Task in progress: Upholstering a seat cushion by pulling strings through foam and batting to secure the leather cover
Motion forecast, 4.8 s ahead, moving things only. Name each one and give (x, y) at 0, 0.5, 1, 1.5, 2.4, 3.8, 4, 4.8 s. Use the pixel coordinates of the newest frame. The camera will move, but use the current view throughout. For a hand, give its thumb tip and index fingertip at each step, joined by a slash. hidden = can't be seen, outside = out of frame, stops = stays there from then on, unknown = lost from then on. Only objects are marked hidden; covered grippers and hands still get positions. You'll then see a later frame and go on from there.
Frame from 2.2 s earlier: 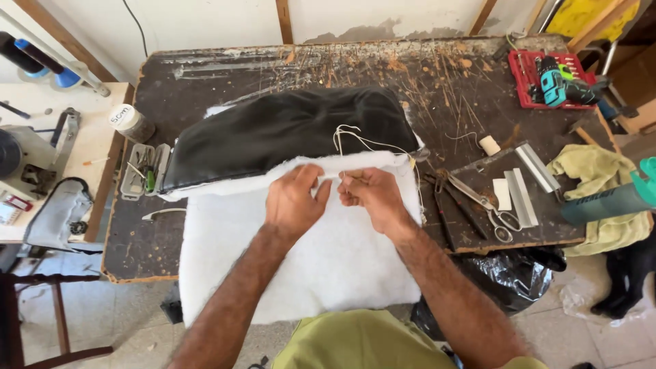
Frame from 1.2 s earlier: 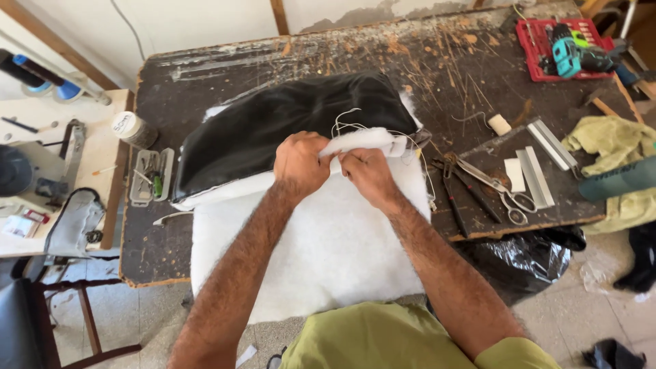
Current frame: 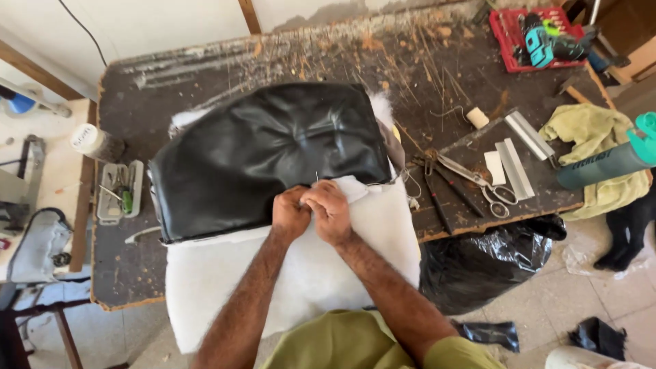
long upholstery needle: (317, 177) (288, 224) (285, 243) (305, 227) (340, 200) (355, 195) (346, 194) (336, 190)
white string: (379, 184) (356, 196) (335, 202) (363, 187) (346, 163) (343, 190) (338, 194) (340, 201)
left hand: (307, 203)/(315, 200) (313, 206)/(314, 206) (314, 202)/(315, 200) (357, 181)/(357, 166) (337, 190)/(336, 194) (359, 241)/(359, 239) (362, 242)/(359, 240) (343, 226)/(347, 233)
right hand: (305, 197)/(300, 201) (292, 214)/(291, 225) (291, 249)/(280, 250) (352, 228)/(340, 223) (348, 213)/(338, 206) (355, 206)/(363, 202) (356, 206)/(364, 202) (365, 222)/(372, 205)

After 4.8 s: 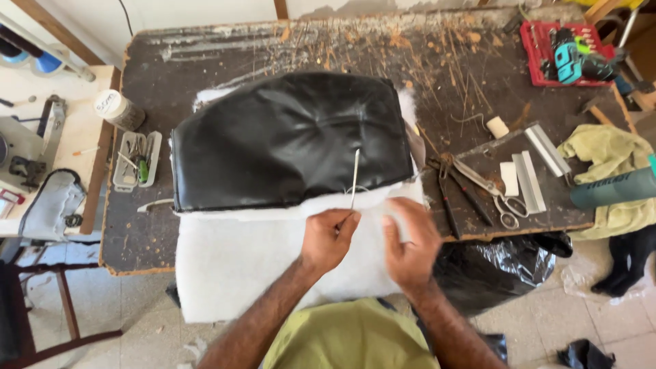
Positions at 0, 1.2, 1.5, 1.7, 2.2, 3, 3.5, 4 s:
black leather seat cushion with white batting: (295, 146) (291, 153) (293, 155) (282, 157) (278, 155) (277, 157) (281, 151) (281, 151)
long upholstery needle: (355, 180) (464, 309) (456, 322) (503, 343) outside (428, 257) (374, 197) (304, 173)
white string: (357, 192) (377, 272) (372, 277) (386, 283) (415, 286) (436, 288) (359, 231) (362, 234)
left hand: (357, 217)/(360, 224) (326, 203)/(345, 176) (329, 205)/(344, 177) (329, 205)/(340, 176) (333, 210)/(340, 176) (330, 208)/(339, 176) (389, 295)/(399, 298) (417, 346)/(431, 327)
right hand: (382, 213)/(391, 197) (446, 339)/(431, 347) (437, 355)/(423, 362) (473, 361)/(454, 368) outside outside (377, 228)/(380, 251) (401, 182)/(403, 174)

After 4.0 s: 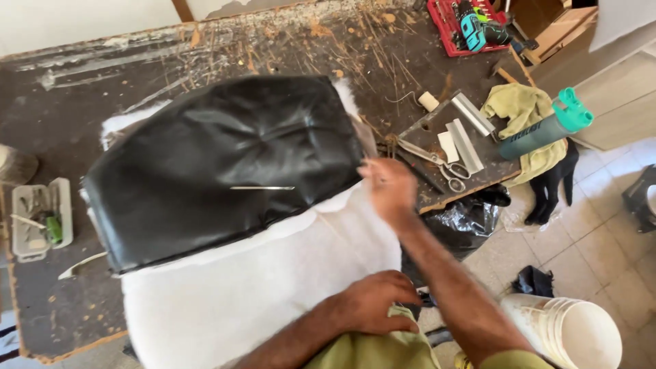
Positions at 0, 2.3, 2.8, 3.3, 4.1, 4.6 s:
white string: (402, 98) hidden hidden (306, 117) (436, 193) (337, 361)
large metal scissors: (436, 161) (433, 163) (446, 122) (433, 110) (427, 119) (427, 119)
right hand: (362, 173)/(362, 165) (448, 192)/(448, 189) (456, 123)/(449, 142) (437, 132)/(439, 116) (485, 137)/(493, 132) (363, 357)/(356, 346)

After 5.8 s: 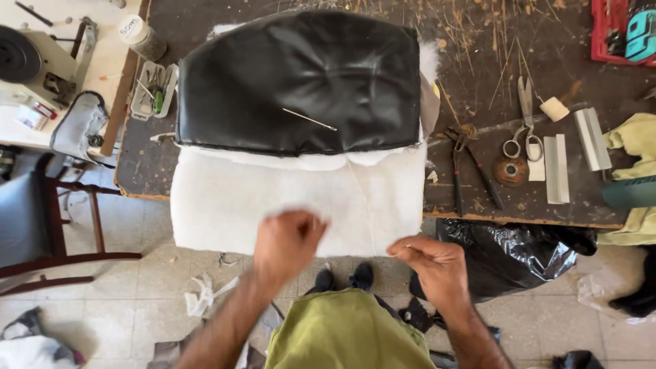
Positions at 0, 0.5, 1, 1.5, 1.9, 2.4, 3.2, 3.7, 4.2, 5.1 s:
long upholstery needle: (310, 120) (322, 125) (252, 231) (214, 216) (228, 228) (241, 232) (246, 235) (246, 233) (260, 221) (292, 251)
white string: (410, 249) (374, 266) (265, 236) (230, 226) (216, 220) (237, 224) (248, 225) (251, 221) (266, 223) (290, 271)
left hand: (326, 221)/(308, 243) (321, 129)/(317, 129) (255, 232)/(257, 238) (234, 224)/(232, 240) (231, 223)/(255, 237) (243, 227)/(259, 245) (249, 231)/(252, 252) (253, 228)/(259, 248) (266, 228)/(259, 249) (272, 255)/(270, 264)
right hand: (397, 253)/(395, 248) (366, 244)/(367, 253) (267, 239)/(276, 248) (230, 231)/(233, 227) (226, 224)/(227, 219) (249, 227)/(246, 224) (254, 228)/(255, 222) (257, 223)/(259, 216) (267, 223)/(270, 214) (318, 229)/(312, 235)

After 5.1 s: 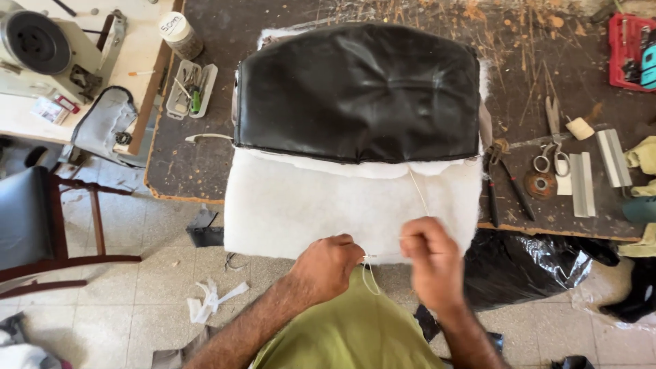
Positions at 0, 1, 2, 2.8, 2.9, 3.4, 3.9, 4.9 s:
black leather seat cushion with white batting: (357, 98) (357, 98) (354, 103) (353, 104) (352, 101) (349, 100) (342, 102) (339, 94)
long upholstery needle: (365, 256) (352, 208) (327, 164) (334, 169) (334, 169) (339, 167) (330, 165) (328, 151)
white string: (371, 277) (349, 255) (358, 225) (350, 199) (351, 196) (359, 193) (359, 182) (362, 162)
left hand: (342, 261)/(342, 269) (320, 151)/(319, 172) (320, 170)/(320, 181) (325, 168)/(330, 176) (327, 171)/(332, 177) (324, 166)/(332, 176) (318, 163)/(318, 181) (314, 154)/(311, 173)
right hand: (408, 235)/(402, 241) (358, 223)/(350, 212) (342, 166)/(336, 164) (347, 165)/(344, 161) (347, 164)/(343, 161) (348, 163)/(347, 161) (332, 157)/(339, 167) (328, 146)/(331, 151)

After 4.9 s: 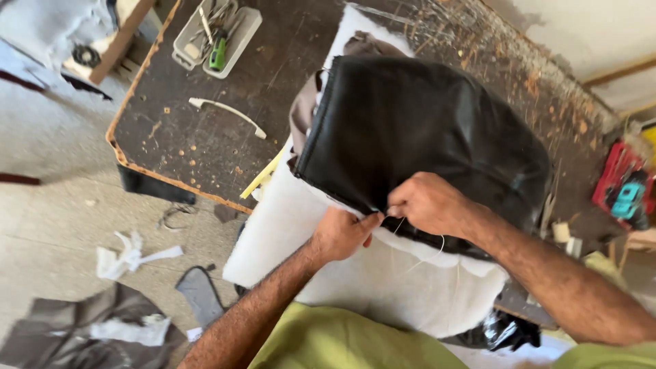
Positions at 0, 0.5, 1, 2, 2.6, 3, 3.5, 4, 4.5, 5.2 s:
black leather seat cushion with white batting: (422, 152) (431, 162) (444, 156) (428, 152) (437, 162) (433, 156) (433, 156) (433, 156) (428, 155) (422, 158)
long upholstery needle: (387, 213) (416, 215) (425, 212) (372, 213) (392, 226) (413, 251) (396, 256) (450, 271) outside outside
white string: (425, 246) (432, 222) (440, 209) (393, 256) (415, 273) (412, 241) (405, 236) (430, 244) (452, 331) (436, 336)
left hand: (377, 218)/(368, 242) (396, 212)/(376, 244) (409, 210)/(400, 242) (372, 203)/(356, 225) (387, 205)/(384, 204) (396, 255)/(393, 262) (384, 244)/(382, 249) (385, 267)/(388, 257) (375, 222)/(400, 214) (365, 214)/(390, 212)
right hand: (391, 210)/(392, 217) (368, 302)/(366, 303) (394, 226)/(379, 240) (384, 316)/(378, 301) (407, 299)/(394, 291) (381, 252)/(370, 249) (424, 257)/(422, 246) (445, 237)/(434, 247) (450, 355)/(438, 341) outside/(406, 365)

